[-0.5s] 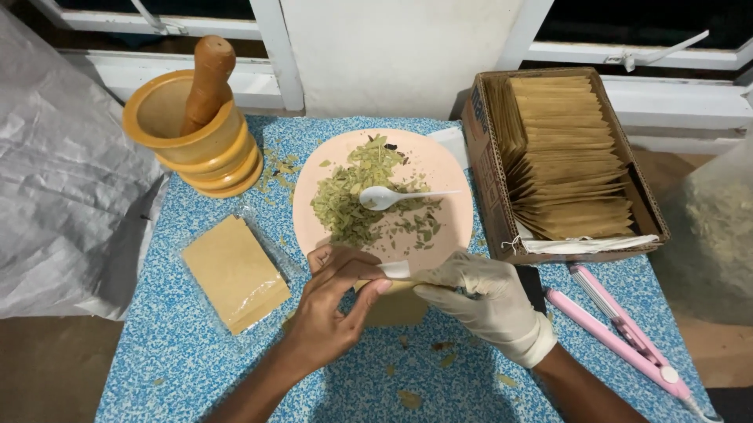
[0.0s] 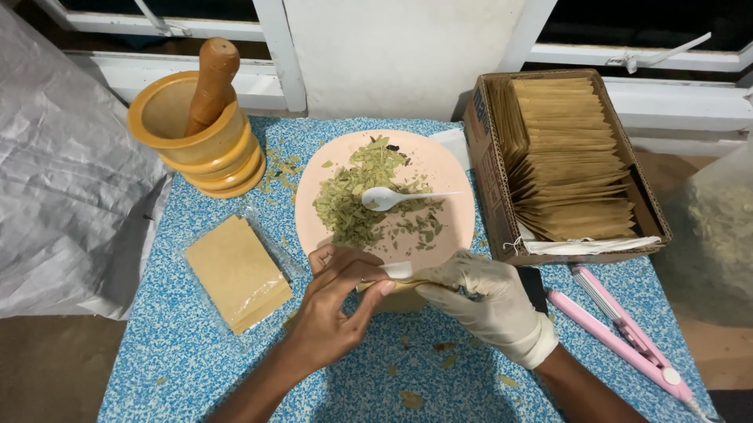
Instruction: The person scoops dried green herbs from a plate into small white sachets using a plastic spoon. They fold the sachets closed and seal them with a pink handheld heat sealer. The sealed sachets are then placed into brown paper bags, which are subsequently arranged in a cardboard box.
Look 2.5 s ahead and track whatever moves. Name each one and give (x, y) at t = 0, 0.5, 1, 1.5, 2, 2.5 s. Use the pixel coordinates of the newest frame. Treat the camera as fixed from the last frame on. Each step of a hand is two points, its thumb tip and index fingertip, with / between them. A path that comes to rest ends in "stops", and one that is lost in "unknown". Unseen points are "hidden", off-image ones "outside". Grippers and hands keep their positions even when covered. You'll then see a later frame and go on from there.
brown paper bag: (402, 294) (403, 292) (413, 294) (416, 307) (401, 302) (403, 299)
small white sachet: (397, 270) (396, 271) (399, 276) (402, 287) (390, 274) hidden
left hand: (389, 289)/(389, 277) (388, 292)/(390, 280) (392, 298)/(393, 285) (397, 304)/(394, 292) (387, 291)/(386, 283) (389, 294)/(381, 281)
right hand: (421, 292)/(415, 279) (421, 268)/(437, 269) (412, 287)/(421, 297) (413, 303)/(425, 315) (434, 302)/(422, 299) (461, 301)/(449, 295)

